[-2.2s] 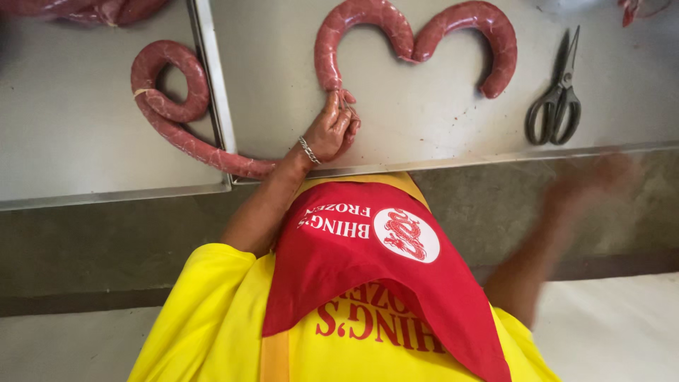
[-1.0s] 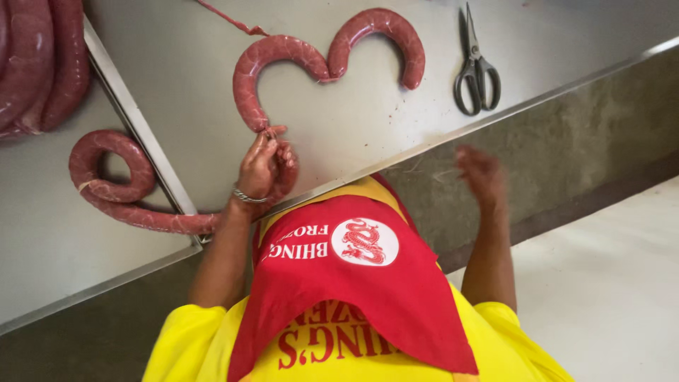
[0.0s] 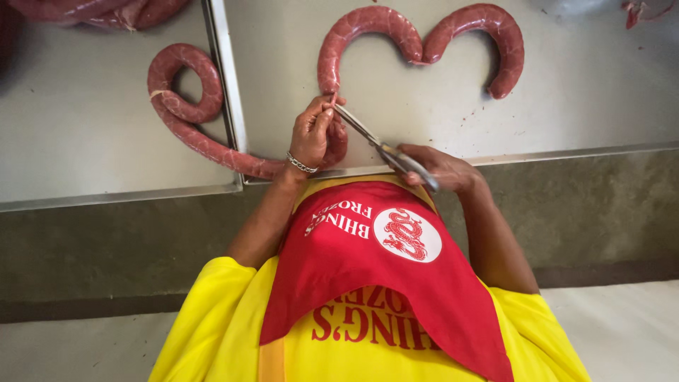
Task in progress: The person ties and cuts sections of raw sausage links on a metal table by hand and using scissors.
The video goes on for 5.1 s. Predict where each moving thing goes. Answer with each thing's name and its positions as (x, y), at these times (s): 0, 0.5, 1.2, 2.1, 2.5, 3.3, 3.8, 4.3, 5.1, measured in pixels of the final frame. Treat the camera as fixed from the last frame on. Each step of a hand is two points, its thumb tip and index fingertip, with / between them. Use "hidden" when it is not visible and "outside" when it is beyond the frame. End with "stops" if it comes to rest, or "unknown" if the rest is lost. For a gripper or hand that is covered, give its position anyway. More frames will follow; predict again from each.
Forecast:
black-handled scissors: (387, 154) (392, 146) (536, 108) (570, 113) stops
pair of curved sausage links: (422, 53) (437, 55) (445, 48) (478, 56) (607, 85) hidden hidden hidden hidden
long coiled raw sausage: (191, 136) (205, 129) (206, 119) (252, 107) (268, 125) (311, 142) (301, 117) (250, 135) (224, 131)
thin white string: hidden hidden hidden hidden hidden hidden outside (538, 114) (470, 135)
left hand: (329, 111)/(340, 107) (334, 112)/(343, 118) (350, 109)/(361, 112) (384, 103)/(392, 107) (392, 112)/(400, 112) (420, 116)/(420, 114) (439, 118)/(439, 122) (390, 124)/(401, 126) (414, 131)/(417, 128)
right hand: (412, 181)/(393, 164) (405, 170)/(398, 166) (516, 122)/(525, 126) (461, 91)/(468, 73) (591, 88)/(592, 90) unknown

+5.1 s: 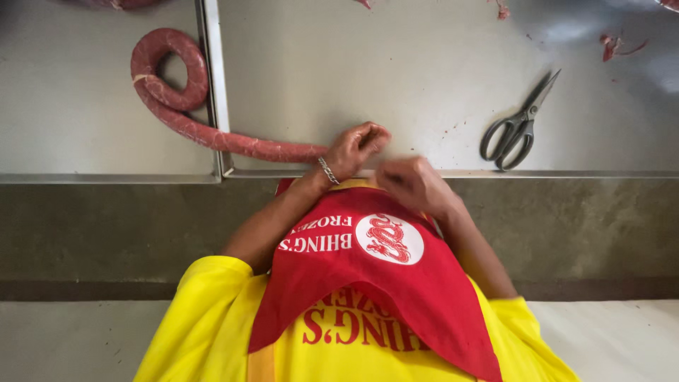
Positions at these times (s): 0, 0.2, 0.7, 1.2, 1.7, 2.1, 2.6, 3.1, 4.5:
black-handled scissors: (521, 123) (521, 123) (521, 123) (521, 123) (521, 123) (521, 123) (521, 123) (524, 132) (492, 167)
long coiled raw sausage: (178, 121) (183, 123) (201, 111) (201, 125) (204, 111) (207, 112) (205, 112) (212, 113) (212, 113)
thin white string: (433, 145) (418, 149) (385, 156) (394, 130) (383, 128) (387, 124) (374, 153) hidden (389, 114)
left hand: (382, 138)/(386, 134) (382, 143)/(379, 122) (367, 137)/(374, 140) (389, 151)/(387, 127) (376, 151)/(382, 132) (382, 151)/(389, 125) (357, 130)/(361, 136) (392, 122)/(393, 124) (374, 62)/(376, 30)
right hand: (393, 169)/(390, 165) (381, 161)/(374, 142) (425, 178)/(420, 179) (391, 151)/(389, 141) (391, 131)/(390, 134) (400, 129)/(400, 126) (463, 194)/(447, 199) (510, 157)/(525, 157) (486, 162)/(487, 156)

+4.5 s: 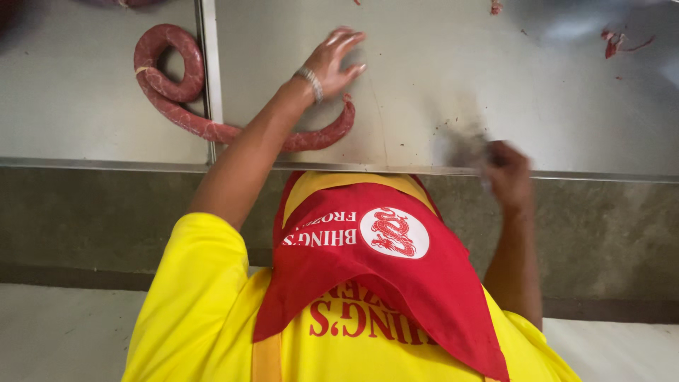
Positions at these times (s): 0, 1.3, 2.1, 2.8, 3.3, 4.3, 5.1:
black-handled scissors: (483, 164) (581, 114) stops
long coiled raw sausage: (196, 124) (272, 134) (307, 128) (361, 139) (341, 148) (332, 132) (328, 123)
left hand: (361, 67)/(361, 36) (366, 149)/(359, 117) (358, 133)/(334, 117) (366, 153)/(348, 132) (352, 160)/(327, 147) (334, 151)/(315, 127) (344, 131)/(326, 109)
right hand: (482, 160)/(483, 154) (465, 117)/(473, 99) (410, 84)/(413, 77) (366, 135)/(376, 128) (388, 123)/(405, 113) (436, 91)/(442, 74) (467, 78)/(467, 78)

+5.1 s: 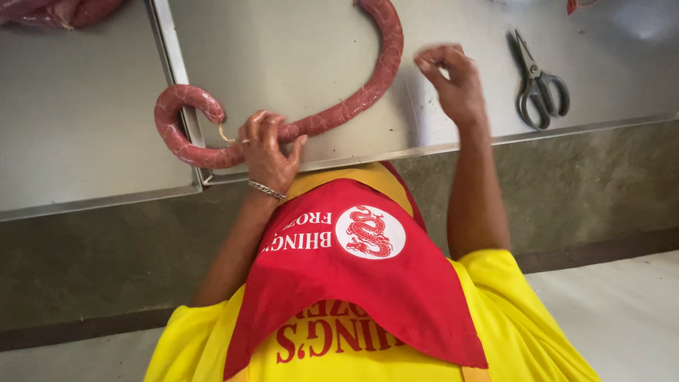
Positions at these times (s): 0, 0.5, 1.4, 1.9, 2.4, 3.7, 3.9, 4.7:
long coiled raw sausage: (289, 133) (283, 140) (283, 140) (283, 140) (283, 140) (278, 150) (277, 150) (306, 138)
thin white string: hidden (433, 108) (367, 120) (359, 107) (351, 131) hidden hidden (391, 106)
left hand: (308, 137)/(285, 119) (438, 137)/(422, 83) (353, 120)/(362, 118) (354, 123)/(366, 123) (343, 126)/(349, 129) (268, 110)/(289, 124) (269, 113)/(293, 115) (320, 99)/(336, 117)
right hand: (421, 64)/(421, 64) (440, 104)/(437, 106) (379, 133)/(375, 124) (368, 135)/(354, 106) (359, 140)/(358, 138) (422, 99)/(460, 59) (386, 91)/(407, 42) (367, 35)/(347, 0)

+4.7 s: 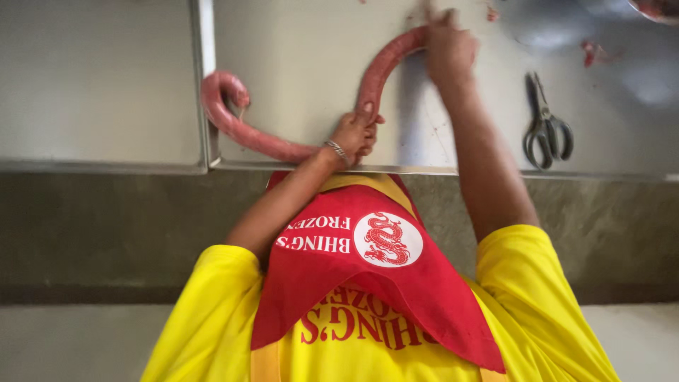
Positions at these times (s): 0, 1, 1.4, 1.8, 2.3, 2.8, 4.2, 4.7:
long coiled raw sausage: (350, 138) (381, 118) (382, 109) (380, 113) (381, 110) (379, 112) (382, 116) (376, 124)
thin white string: (435, 125) (419, 124) (403, 113) (413, 117) (477, 177) (450, 192) (524, 185) (484, 201)
left hand: (368, 103)/(377, 124) (385, 68)/(391, 93) (388, 74)/(388, 96) (385, 84)/(381, 111) (387, 90)/(388, 105) (388, 94)/(382, 112) (387, 101)/(389, 110) (384, 109)/(388, 122)
right hand: (430, 53)/(420, 15) (373, 136)/(382, 127) (411, 117)/(415, 121) (423, 134)/(433, 124) (535, 189)/(523, 194) (506, 246)/(503, 245) (545, 229)/(537, 222) (520, 237)/(514, 235)

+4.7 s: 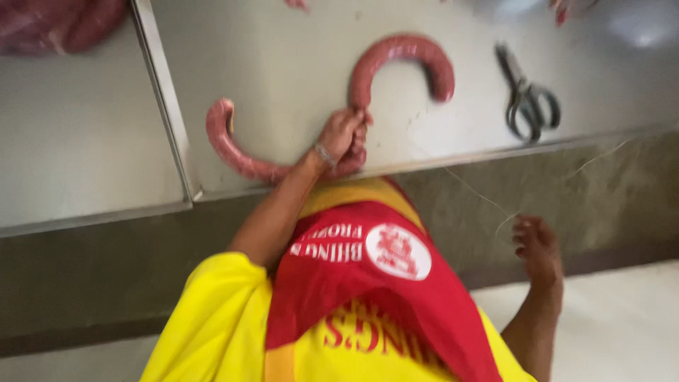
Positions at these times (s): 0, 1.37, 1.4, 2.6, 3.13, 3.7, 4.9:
long coiled raw sausage: (355, 129) (368, 106) (365, 108) (362, 105) (364, 106) (372, 123) (351, 98)
thin white string: (477, 193) (468, 167) (467, 167) (449, 154) (432, 183) (410, 132) (466, 206)
left hand: (363, 113)/(369, 125) (376, 96)/(383, 102) (374, 95)/(380, 102) (371, 107)/(375, 99) (373, 105)/(376, 103) (380, 127)/(385, 123) (359, 83)/(362, 97)
right hand: (521, 225)/(516, 223) (389, 181)/(388, 183) (392, 185)/(386, 187) (401, 161)/(402, 145) (474, 247)/(468, 245) (474, 113)/(490, 88) (534, 264)/(522, 271)

